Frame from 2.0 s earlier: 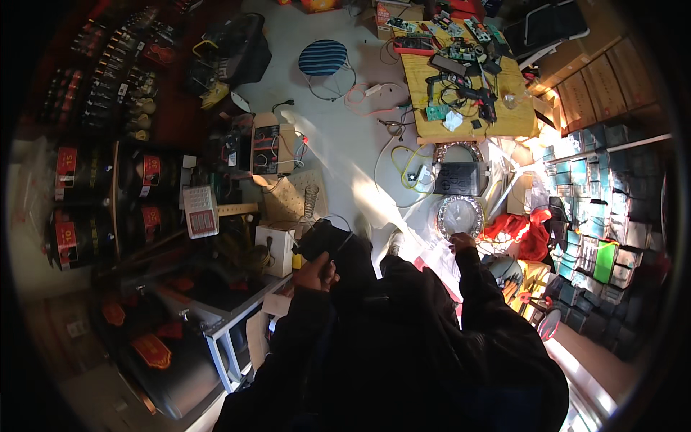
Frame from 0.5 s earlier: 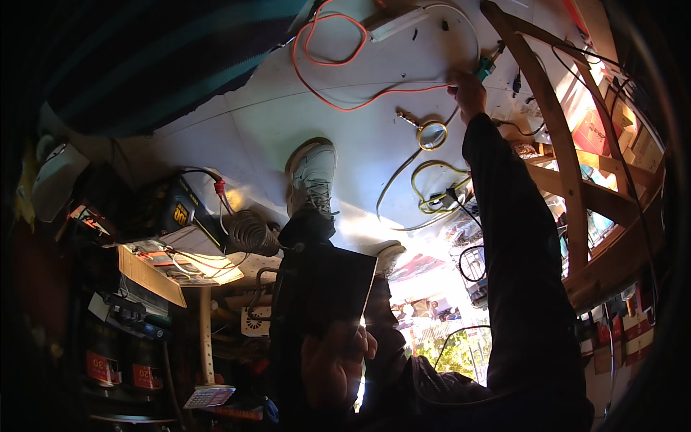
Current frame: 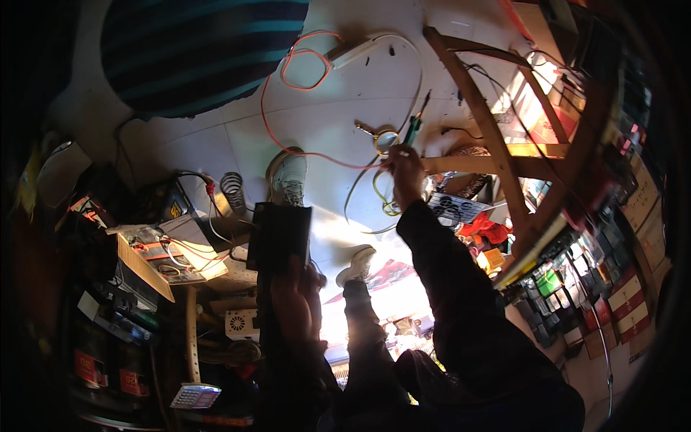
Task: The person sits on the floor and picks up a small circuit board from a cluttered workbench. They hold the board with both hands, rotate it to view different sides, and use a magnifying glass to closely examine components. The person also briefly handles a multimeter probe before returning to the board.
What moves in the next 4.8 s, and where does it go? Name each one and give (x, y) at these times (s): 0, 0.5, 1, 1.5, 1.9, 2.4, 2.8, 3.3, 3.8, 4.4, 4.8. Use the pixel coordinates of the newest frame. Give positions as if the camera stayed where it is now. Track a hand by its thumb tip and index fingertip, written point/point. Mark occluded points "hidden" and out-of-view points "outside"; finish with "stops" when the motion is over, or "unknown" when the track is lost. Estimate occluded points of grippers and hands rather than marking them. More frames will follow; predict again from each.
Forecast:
green soldering iron with orange cord: (413, 129) (472, 301) outside outside outside outside outside outside outside outside outside
black soldering iron stand with coil: (281, 235) (215, 351) hidden hidden hidden hidden hidden hidden hidden hidden hidden
left hand: (293, 259)/(303, 274) (234, 368)/(243, 367) outside unknown
right hand: (395, 151)/(394, 149) (432, 352)/(435, 357) outside outside outside outside outside outside outside outside outside

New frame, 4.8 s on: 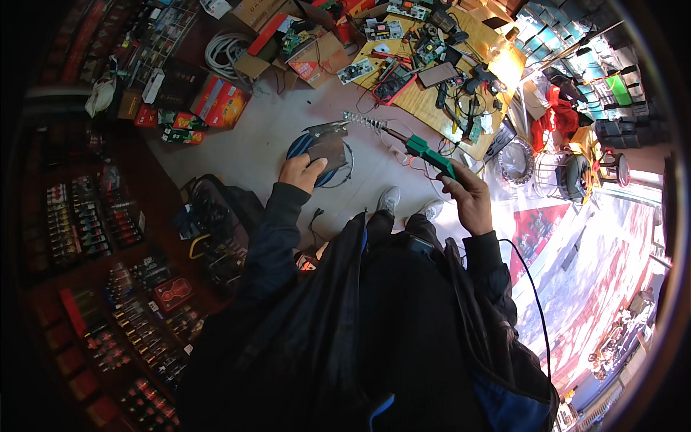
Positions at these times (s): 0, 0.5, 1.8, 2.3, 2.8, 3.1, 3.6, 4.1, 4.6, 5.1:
green soldering iron with orange cord: (420, 148) (416, 146) (418, 145) (417, 147) (424, 138) (420, 129) (407, 133) (428, 160) (554, 190) (574, 179)
black soldering iron stand with coil: (326, 145) (336, 146) (336, 139) (346, 142) (354, 144) (353, 144) (348, 147) (371, 156) (473, 166) (449, 138)
left hand: (324, 161)/(317, 167) (328, 161)/(321, 168) (333, 157)/(321, 169) (339, 161)/(329, 168) (347, 161)/(339, 175) (348, 159)/(343, 171) (343, 161)/(340, 171) (363, 168)/(361, 174) (462, 179)/(460, 183) (449, 150)/(451, 155)
right hand: (445, 181)/(443, 162) (445, 179)/(443, 160) (446, 172)/(436, 170) (445, 172)/(438, 175) (447, 168)/(449, 149) (448, 163)/(458, 139) (438, 168)/(438, 162) (442, 208)/(446, 198) (565, 247)/(569, 231) (560, 233)/(570, 195)

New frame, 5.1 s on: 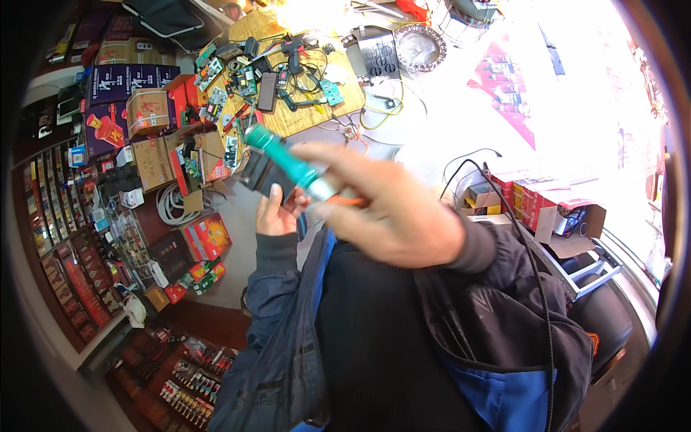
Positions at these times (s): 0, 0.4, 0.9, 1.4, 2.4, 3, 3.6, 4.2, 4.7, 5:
green soldering iron with orange cord: (272, 149) (219, 220) (192, 274) (219, 234) (94, 358) (90, 309) (103, 235) (117, 161) (120, 126) (154, 99)
black soldering iron stand with coil: (266, 176) (266, 203) (236, 245) (216, 251) (103, 404) (87, 349) (92, 268) (106, 173) (116, 142) (162, 113)
white power strip: (349, 133) (349, 133) hidden hidden (346, 151) (409, 108) (315, 11) (278, 20) (288, 20) (288, 25)
left hand: (272, 184)/(285, 178) (264, 227)/(274, 219) (240, 259)/(247, 255) (228, 268)/(239, 265) (124, 399)/(124, 396) (108, 352)/(108, 343) (110, 270)/(116, 266) (114, 183)/(120, 179) (119, 154)/(128, 152) (157, 126)/(171, 125)
right hand: (329, 208)/(304, 152) (245, 263)/(223, 234) (223, 295)/(213, 272) (249, 271)/(237, 261) (353, 188)/(350, 184) (414, 41)/(410, 29) outside outside (293, 18)/(282, 13) (272, 60)/(272, 50)

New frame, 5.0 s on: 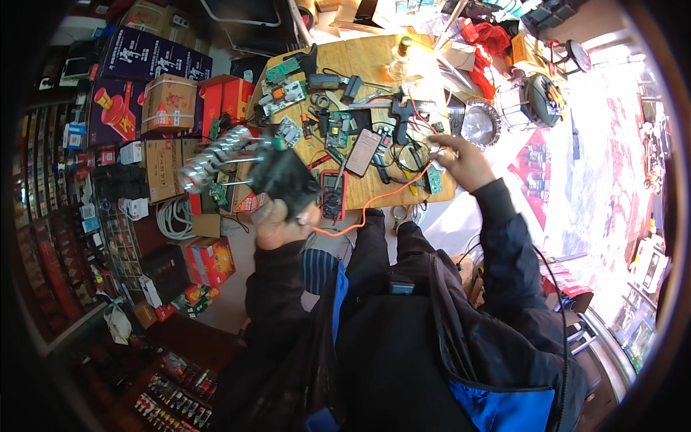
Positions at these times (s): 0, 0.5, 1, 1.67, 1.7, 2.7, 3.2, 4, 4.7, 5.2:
green soldering iron with orange cord: (266, 146) (404, 169) (492, 191) (446, 242) (443, 241) (405, 224) (396, 201) (399, 205) (396, 199) (402, 202)
black soldering iron stand with coil: (281, 179) (437, 222) (375, 224) (382, 195) (381, 195) (368, 193) (374, 194) stops
left hand: (273, 200)/(294, 202) (401, 238)/(416, 218) (366, 236)/(370, 235) (377, 199)/(377, 205) (377, 199)/(377, 205) (366, 200)/(368, 204) (374, 200)/(376, 208) (371, 200)/(376, 208) (370, 201)/(374, 208) (370, 243)/(369, 250)
right hand: (436, 157)/(432, 140) (407, 236)/(402, 220) (499, 219)/(485, 214) (454, 263)/(449, 257) (450, 262)/(446, 256) (413, 242)/(410, 245) (399, 214)/(402, 221) (402, 226)/(411, 210) (399, 223)/(410, 207) (435, 232)/(446, 216)

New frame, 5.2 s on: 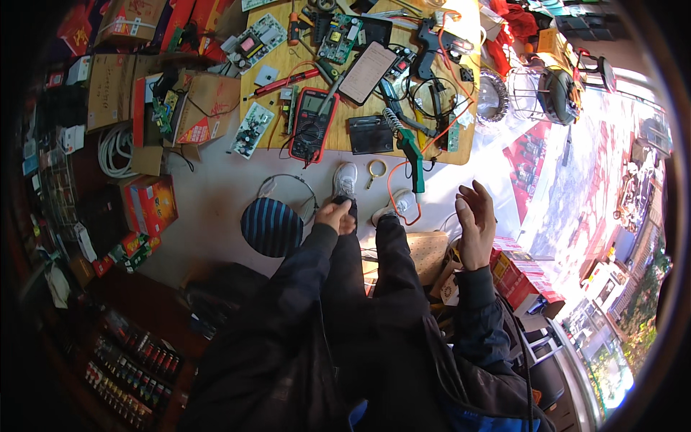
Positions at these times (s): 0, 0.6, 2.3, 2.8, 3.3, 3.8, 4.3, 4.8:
left hand: (349, 202)/(345, 211) (328, 251)/(307, 261) (294, 283)/(279, 291) (273, 277)/(260, 285) (338, 232)/(329, 229) (346, 282)/(330, 288) (306, 282)/(297, 287) (312, 292)/(301, 299)
right hand: (461, 203)/(474, 184) (541, 287)/(556, 266) unknown

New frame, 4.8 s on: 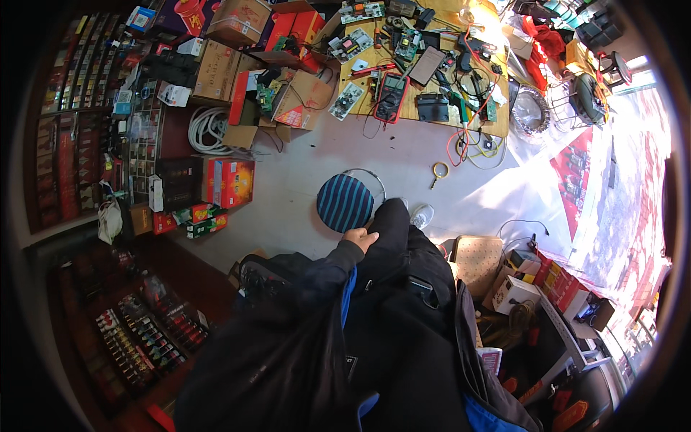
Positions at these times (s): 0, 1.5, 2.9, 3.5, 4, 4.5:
left hand: (377, 234)/(364, 243) (326, 159)/(314, 162) (331, 135)/(321, 139) (319, 139)/(310, 145) (324, 138)/(314, 144) (314, 130)/(304, 137)
right hand: (397, 219)/(400, 217) (346, 109)/(355, 115) (437, 223)/(432, 231) unknown

